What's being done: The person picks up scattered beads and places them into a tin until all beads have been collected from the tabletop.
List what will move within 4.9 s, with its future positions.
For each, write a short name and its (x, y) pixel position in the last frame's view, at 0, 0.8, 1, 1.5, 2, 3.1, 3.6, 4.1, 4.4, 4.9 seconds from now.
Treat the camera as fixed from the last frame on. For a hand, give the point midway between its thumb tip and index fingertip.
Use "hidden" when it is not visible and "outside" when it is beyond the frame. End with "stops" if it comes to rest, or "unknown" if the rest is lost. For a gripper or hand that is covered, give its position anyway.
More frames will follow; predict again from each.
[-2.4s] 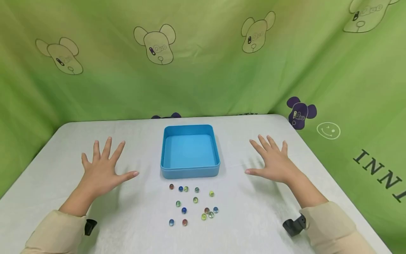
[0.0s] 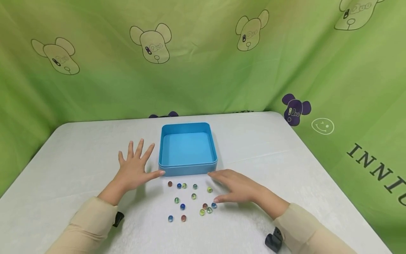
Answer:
yellow-green glass marble: (210, 189) (210, 189) (210, 189) (209, 188) (209, 188) (208, 186) (207, 180) (205, 175) (204, 172) (205, 165)
right hand: (222, 186) (218, 187) (218, 187) (218, 189) (219, 191) (217, 187) (216, 182) (215, 177) (214, 174) (214, 167)

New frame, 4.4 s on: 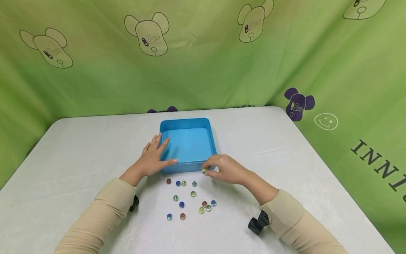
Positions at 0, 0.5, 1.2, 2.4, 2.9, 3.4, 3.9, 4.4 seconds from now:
yellow-green glass marble: (204, 171) (204, 164) (202, 154) (188, 144) (186, 144) (184, 145) stops
right hand: (214, 173) (214, 165) (212, 155) (200, 145) (199, 145) (196, 147) stops

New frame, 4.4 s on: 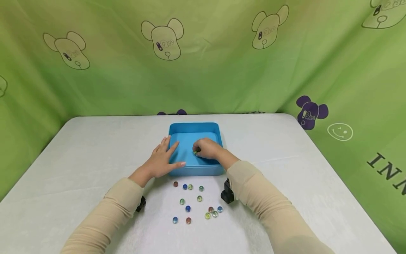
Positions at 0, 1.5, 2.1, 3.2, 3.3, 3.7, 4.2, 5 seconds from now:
yellow-green glass marble: (195, 152) (212, 135) stops
right hand: (205, 154) (214, 154) (221, 164) (232, 186) (232, 188) (232, 197) (232, 205) (232, 211)

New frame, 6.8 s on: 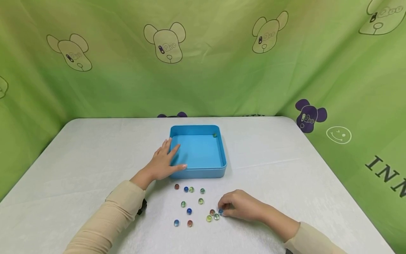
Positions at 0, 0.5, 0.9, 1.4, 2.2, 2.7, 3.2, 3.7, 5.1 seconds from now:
light blue glass marble: (221, 211) (221, 211) (222, 210) (221, 203) (219, 189) (215, 182) (212, 177) (209, 168) (198, 155)
right hand: (231, 213) (232, 213) (232, 212) (232, 205) (229, 190) (225, 182) (223, 177) (219, 168) (208, 155)

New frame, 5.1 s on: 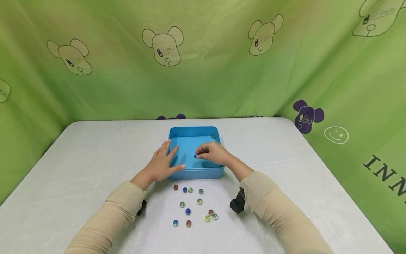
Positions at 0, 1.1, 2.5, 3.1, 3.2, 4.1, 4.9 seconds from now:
light blue glass marble: (196, 156) (197, 157) (214, 143) stops
right hand: (206, 156) (205, 158) (216, 160) (224, 165) (226, 169) (233, 203) (230, 215)

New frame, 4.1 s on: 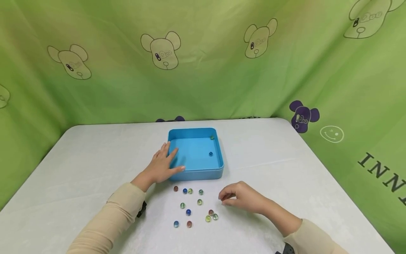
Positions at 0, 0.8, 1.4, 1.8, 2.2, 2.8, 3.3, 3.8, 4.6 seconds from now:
clear green glass marble: (215, 217) (215, 217) (215, 217) (215, 217) (214, 218) (215, 217) (216, 208) (215, 195) (213, 175)
right hand: (231, 203) (229, 214) (228, 215) (227, 217) (223, 217) (224, 216) (227, 210) (226, 196) (223, 177)

